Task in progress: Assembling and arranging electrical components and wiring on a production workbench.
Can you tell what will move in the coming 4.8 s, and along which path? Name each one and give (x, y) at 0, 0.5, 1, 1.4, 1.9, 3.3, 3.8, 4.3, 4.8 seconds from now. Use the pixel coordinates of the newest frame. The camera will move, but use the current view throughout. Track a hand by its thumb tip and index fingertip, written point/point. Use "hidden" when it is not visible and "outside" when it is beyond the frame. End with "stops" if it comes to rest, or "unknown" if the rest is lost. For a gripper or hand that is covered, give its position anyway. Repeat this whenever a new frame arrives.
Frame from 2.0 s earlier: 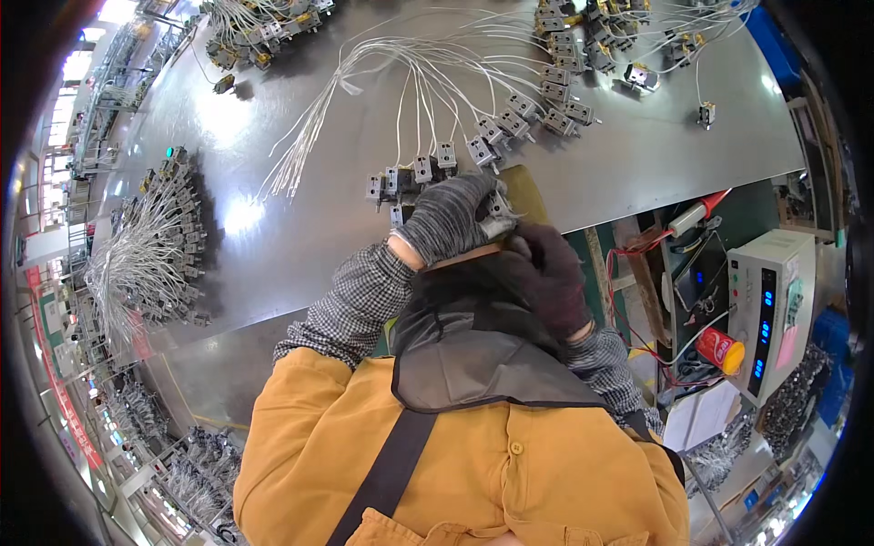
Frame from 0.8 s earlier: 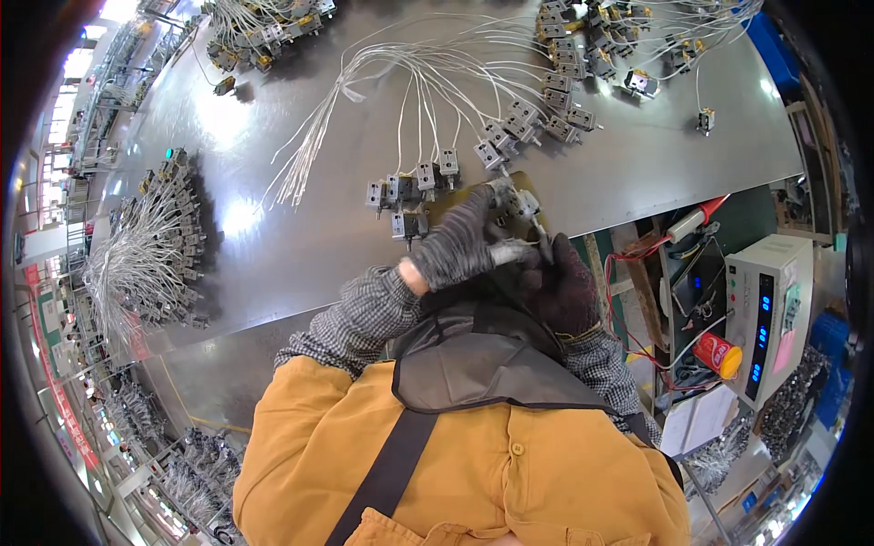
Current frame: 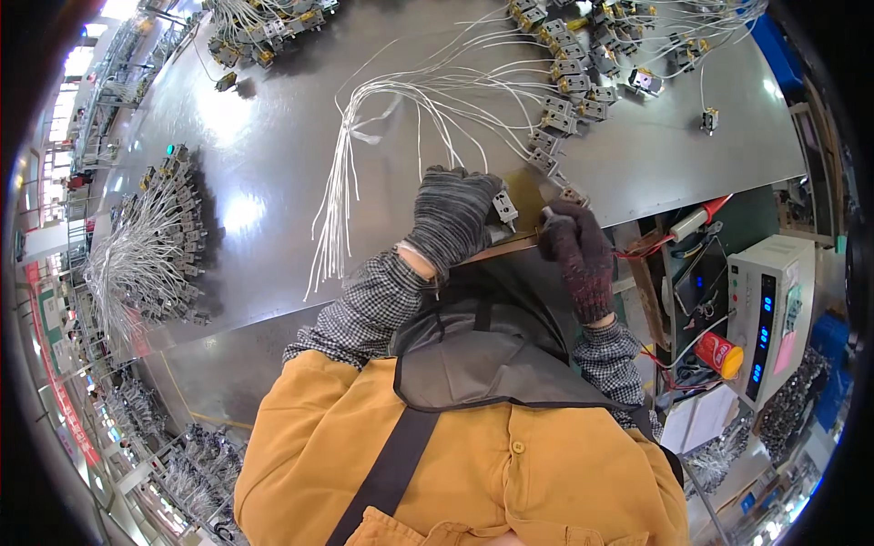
bundle of metal thermostats with white wires: (464, 116) (463, 117) (466, 112) (467, 113) (465, 114) (470, 108) (470, 108) (465, 105) (475, 95)
left hand: (504, 230)/(492, 188) (508, 227)/(506, 188) (518, 234)/(507, 194) (519, 240)/(504, 192) (482, 230)/(479, 194) (509, 237)/(503, 193) (452, 176)/(434, 141) (458, 240)/(468, 211) (503, 232)/(504, 195)
right hand: (564, 221)/(555, 209) (519, 254)/(522, 233) (529, 257)/(526, 249) (528, 251)/(531, 239) (547, 229)/(517, 229) (526, 252)/(527, 239) (542, 233)/(516, 242) (528, 208)/(511, 197) (537, 252)/(536, 236)

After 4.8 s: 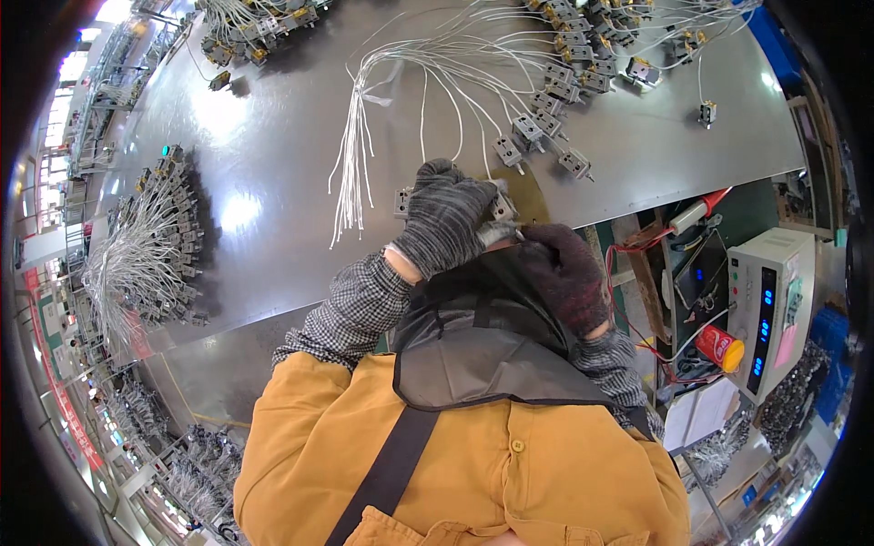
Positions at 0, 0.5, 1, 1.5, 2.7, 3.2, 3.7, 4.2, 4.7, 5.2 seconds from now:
bundle of metal thermostats with white wires: (471, 89) (471, 86) (473, 86) (472, 88) (481, 95) (480, 91) (478, 95) (481, 94) stops
left hand: (501, 226)/(501, 189) (512, 231)/(503, 190) (506, 231)/(501, 189) (473, 195)/(467, 131) (509, 225)/(496, 193) (512, 236)/(500, 190) (531, 228)/(517, 181) (490, 220)/(484, 176) (511, 223)/(498, 182) (512, 226)/(499, 183)
right hand: (535, 247)/(534, 230) (518, 255)/(527, 234) (542, 256)/(520, 254) (543, 241)/(512, 245) (513, 260)/(519, 232) (521, 251)/(527, 232) (562, 240)/(529, 236) (546, 206)/(526, 197) (519, 239)/(523, 218) (518, 248)/(526, 229)

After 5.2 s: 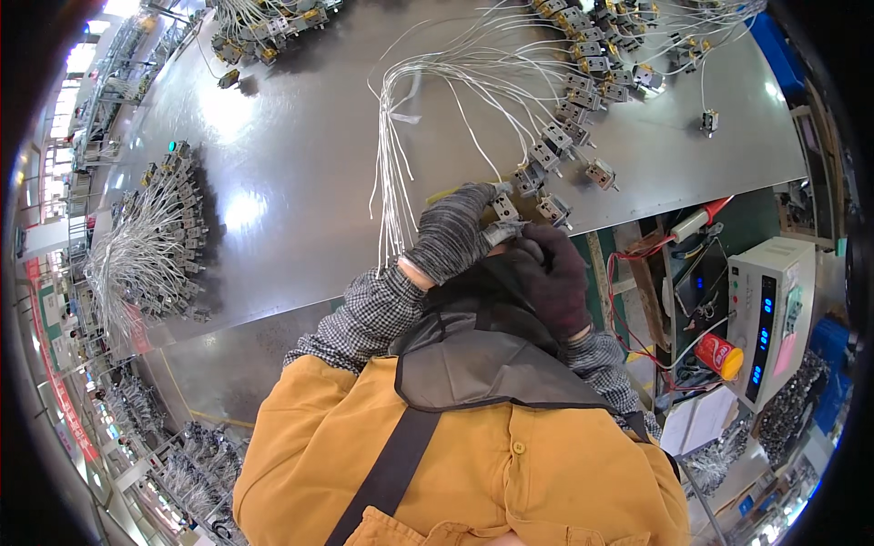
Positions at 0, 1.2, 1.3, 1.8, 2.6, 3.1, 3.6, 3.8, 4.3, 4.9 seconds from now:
bundle of metal thermostats with white wires: (492, 98) (492, 96) (493, 93) (481, 72) (150, 226) stops
bundle of metal thermostats with white wires: (668, 37) (668, 37) (668, 37) (668, 37) (674, 29) outside (358, 150) (367, 164) (363, 159) (333, 142)
yellow-handled screwdriver: hidden hidden hidden hidden (613, 70) (613, 70) (613, 70) (613, 70) (613, 70) (589, 115)
left hand: (514, 230)/(503, 188) (480, 202)/(440, 146) (430, 162)/(381, 123) (374, 128)/(379, 115) (126, 225)/(100, 229) (289, 148)/(277, 110) (511, 127)/(489, 104) (521, 143)/(501, 132) (510, 105)/(493, 104) (438, 136)/(413, 91)
right hand: (520, 252)/(528, 233) (527, 265)/(512, 252) (539, 247)/(510, 262) (523, 255)/(500, 263) unknown

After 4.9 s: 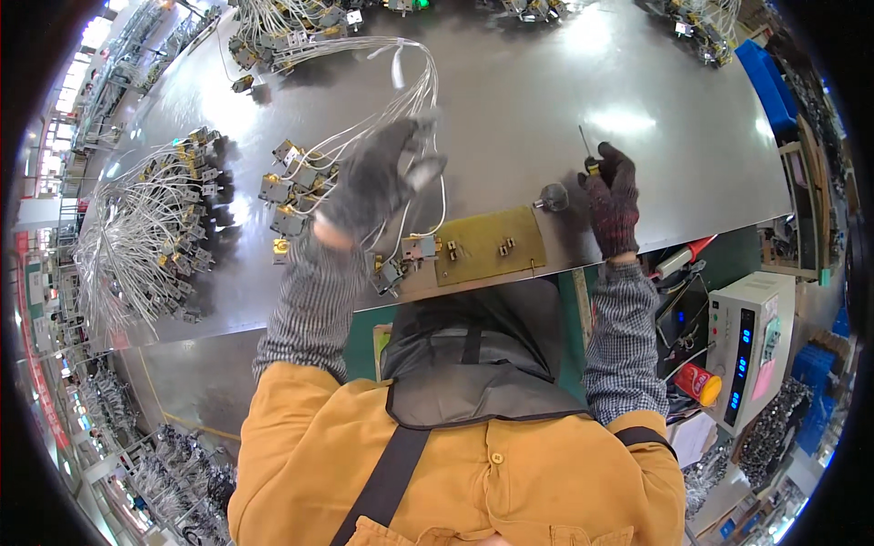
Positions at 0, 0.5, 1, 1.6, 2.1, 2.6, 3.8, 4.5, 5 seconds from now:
bundle of metal thermostats with white wires: (348, 164) (351, 176) (351, 180) (352, 179) (353, 178) (351, 178) (364, 175) (353, 173) (353, 173)
yellow-handled screwdriver: (590, 160) (513, 236) (506, 254) (475, 271) (480, 261) (484, 265) (500, 239) (500, 222) (488, 233)
left hand: (449, 169)/(427, 122) (433, 268)/(444, 216) (446, 243)/(446, 219) (468, 264)/(465, 229) (469, 265)/(474, 227) (472, 268)/(476, 230) (452, 276)/(459, 236) (403, 267)/(394, 222) (454, 271)/(463, 234)
right hand: (592, 173)/(605, 148) (520, 247)/(519, 214) (507, 252)/(509, 231) (497, 273)/(491, 254) (505, 265)/(498, 251) (508, 269)/(501, 255) (511, 241)/(509, 225) (501, 222)/(500, 196) (491, 233)/(493, 205)

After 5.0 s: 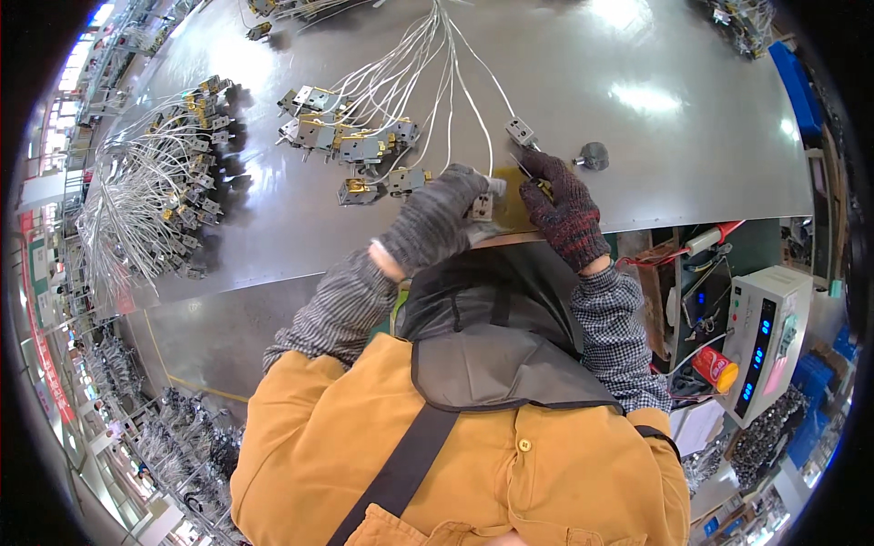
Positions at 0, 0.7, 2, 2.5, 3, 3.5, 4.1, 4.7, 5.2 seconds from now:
bundle of metal thermostats with white wires: (386, 109) (390, 111) (390, 110) (393, 110) (395, 114) (396, 111) (397, 111) (400, 109) (404, 114)
yellow-handled screwdriver: (535, 182) (520, 209) (499, 230) (556, 193) (521, 203) (527, 206) (495, 227) (544, 207) (545, 205)
left hand: (488, 224)/(501, 185) (504, 222)/(501, 180) (460, 206)/(455, 157) (481, 200)/(481, 174) (502, 221)/(499, 180) (509, 226)/(507, 182) (433, 196)/(427, 162) (459, 163)/(440, 120) (504, 215)/(488, 182)
right hand: (528, 187)/(530, 159) (533, 221)/(525, 201) (506, 242)/(501, 225) (561, 203)/(558, 183) (533, 222)/(527, 201) (538, 221)/(534, 209) (511, 242)/(503, 222) (550, 218)/(543, 200) (555, 222)/(551, 206)

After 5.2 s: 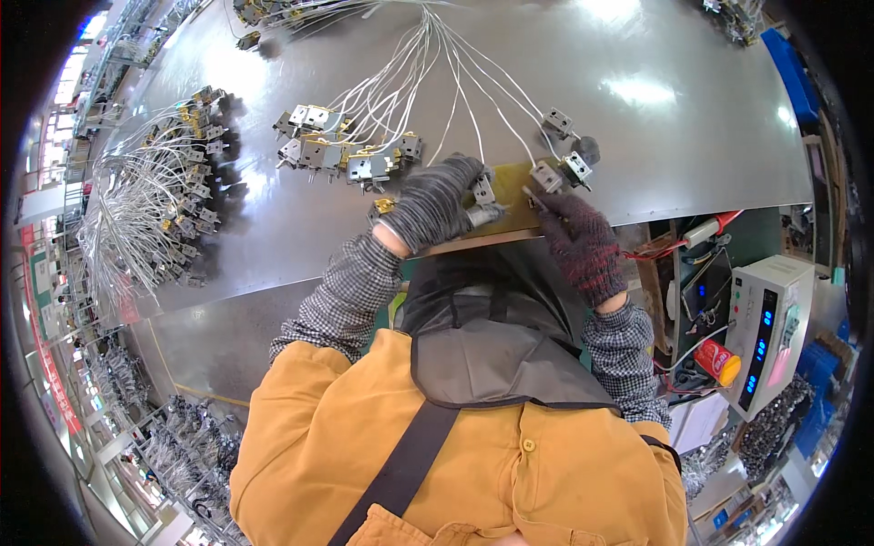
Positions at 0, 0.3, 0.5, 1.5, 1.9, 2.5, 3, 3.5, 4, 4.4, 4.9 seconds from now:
bundle of metal thermostats with white wires: (393, 116) (395, 116) (395, 114) (397, 116) (402, 110) (401, 113) (402, 110) (400, 109) (402, 109) (409, 112) (415, 123)
yellow-handled screwdriver: (538, 202) (516, 200) (520, 204) (534, 187) (539, 181) (510, 202) (517, 194) (517, 201) (481, 243) (561, 192) (525, 203)
left hand: (497, 213)/(480, 181) (501, 222)/(496, 180) (505, 223)/(497, 181) (433, 239)/(447, 196) (473, 209)/(471, 180) (493, 216)/(489, 180) (497, 215)/(496, 176) (490, 217)/(496, 172) (460, 156)/(441, 125) (482, 199)/(474, 164) (485, 213)/(488, 179)
right hand: (548, 218)/(544, 202) (525, 221)/(522, 203) (532, 223)/(526, 206) (494, 241)/(486, 221) (545, 190)/(540, 171) (525, 219)/(517, 198) (530, 215)/(524, 200) (529, 216)/(525, 199) (489, 256)/(480, 238) (568, 209)/(564, 195) (539, 219)/(536, 201)

